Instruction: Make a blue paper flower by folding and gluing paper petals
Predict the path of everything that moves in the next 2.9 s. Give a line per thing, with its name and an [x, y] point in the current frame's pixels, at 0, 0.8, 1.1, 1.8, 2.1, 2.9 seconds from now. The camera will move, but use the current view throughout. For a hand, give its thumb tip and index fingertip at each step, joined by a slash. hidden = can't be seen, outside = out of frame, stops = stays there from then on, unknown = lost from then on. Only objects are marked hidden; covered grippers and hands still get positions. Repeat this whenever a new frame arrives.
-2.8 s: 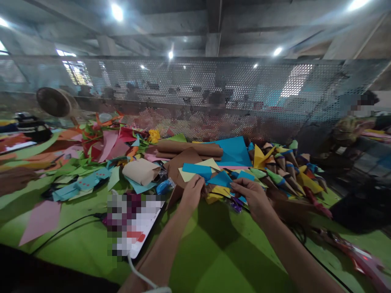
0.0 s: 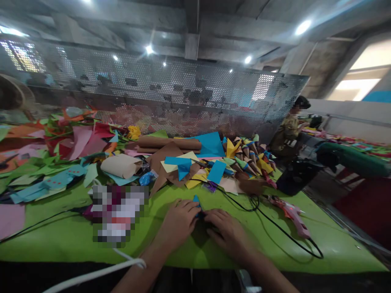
small blue paper rectangle: [217, 172] [217, 172] [217, 169] [225, 163] [221, 162] [221, 162]
left hand: [197, 217]/[203, 212] [200, 222]/[206, 214] [198, 223]/[205, 214] [197, 225]/[205, 214] [192, 225]/[204, 213] [191, 224]/[203, 213]
right hand: [211, 229]/[204, 225] [218, 181]/[213, 177] [216, 180]/[213, 169] [225, 166]/[225, 161] [236, 163]/[229, 160] [289, 196]/[284, 185]

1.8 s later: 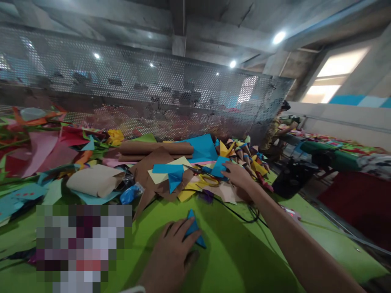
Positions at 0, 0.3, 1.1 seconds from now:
right hand: [220, 171]/[220, 166] [234, 170]/[226, 165] [301, 210]/[293, 196]

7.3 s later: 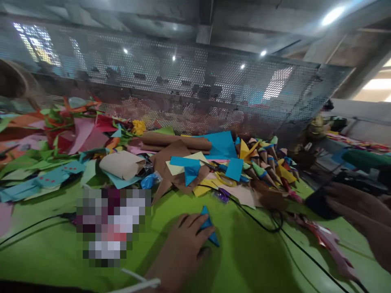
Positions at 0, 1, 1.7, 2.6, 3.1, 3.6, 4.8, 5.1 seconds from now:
thin wooden pencil: hidden hidden hidden hidden hidden hidden [207, 221] [212, 229]
flat brown paper sheet: [169, 163] [179, 172] [183, 173] [183, 173] [183, 173] [186, 169] [189, 177] [189, 177]
left hand: [210, 247]/[216, 229] [215, 256]/[217, 231] [214, 258]/[216, 233] [212, 253]/[214, 231] [212, 254]/[214, 231] [213, 254]/[215, 232] [192, 236]/[197, 227] [197, 235]/[206, 226]
right hand: [326, 203]/[328, 188] [208, 190]/[198, 178] [214, 174]/[211, 177] [236, 160]/[230, 156] [214, 167]/[210, 164] [214, 163]/[211, 163] [220, 226]/[212, 223] [218, 234]/[210, 233]

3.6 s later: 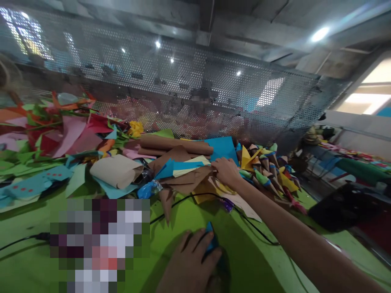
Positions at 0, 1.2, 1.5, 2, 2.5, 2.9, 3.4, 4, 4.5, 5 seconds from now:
thin wooden pencil: hidden [214, 240] [220, 248] [219, 251] [217, 253] [218, 248] [220, 248] hidden hidden hidden
flat brown paper sheet: [187, 177] [191, 185] stops
left hand: [221, 278]/[221, 250] [199, 259]/[205, 247] [204, 257]/[213, 245] [206, 253]/[214, 250] [200, 258]/[214, 252] [209, 259]/[213, 257] [208, 254]/[213, 258] [209, 259]/[216, 257] [208, 263]/[214, 264] [210, 264]/[216, 262]
right hand: [217, 170]/[213, 170] [230, 247]/[221, 242] [227, 254]/[217, 253] [228, 272]/[225, 266] [225, 262]/[224, 264] [223, 248]/[224, 253] [229, 254]/[222, 252] [227, 255]/[221, 254] [233, 259]/[226, 261] [230, 258]/[227, 263]

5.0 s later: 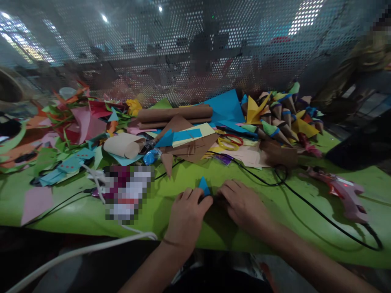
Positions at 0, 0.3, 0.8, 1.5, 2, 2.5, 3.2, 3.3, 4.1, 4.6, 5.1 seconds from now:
left hand: [205, 201]/[210, 200] [202, 207]/[210, 201] [204, 216]/[211, 200] [206, 206]/[211, 192] [206, 210]/[209, 194] [205, 202]/[210, 188] [204, 204]/[209, 187] [205, 201]/[209, 184] [201, 195]/[206, 181] [207, 202]/[207, 181] [205, 201]/[207, 181]
right hand: [223, 197]/[220, 201] [219, 199]/[220, 201] [219, 201]/[220, 206] [222, 202]/[214, 199] [222, 200]/[215, 195] [221, 201]/[211, 192] [222, 197]/[212, 187] [223, 195]/[213, 184] [218, 198]/[210, 185] [216, 203]/[210, 185] [216, 201]/[209, 184]

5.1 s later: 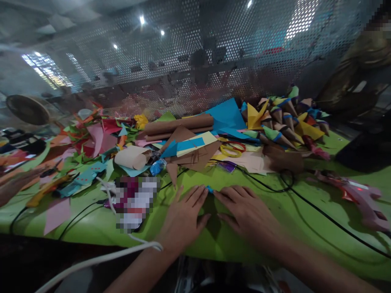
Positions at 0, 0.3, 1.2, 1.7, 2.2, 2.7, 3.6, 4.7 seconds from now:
folded blue paper petal: [170, 150] [170, 150] [170, 150] [170, 150] [170, 150] [170, 150] [170, 150] [186, 153]
thin wooden pencil: hidden hidden hidden hidden [224, 185] [217, 190] [229, 165] [224, 173]
left hand: [210, 209]/[211, 188] [211, 207]/[210, 187] [211, 209]/[210, 187] [212, 203]/[210, 183] [202, 189]/[207, 172] [201, 187]/[206, 189] [155, 164]/[154, 160] [189, 158]/[181, 160]
right hand: [221, 209]/[214, 192] [221, 209]/[214, 191] [217, 213]/[212, 192] [219, 204]/[214, 188] [227, 192]/[228, 190] [233, 190]/[228, 190] [238, 176]/[231, 168] [231, 186]/[230, 185]

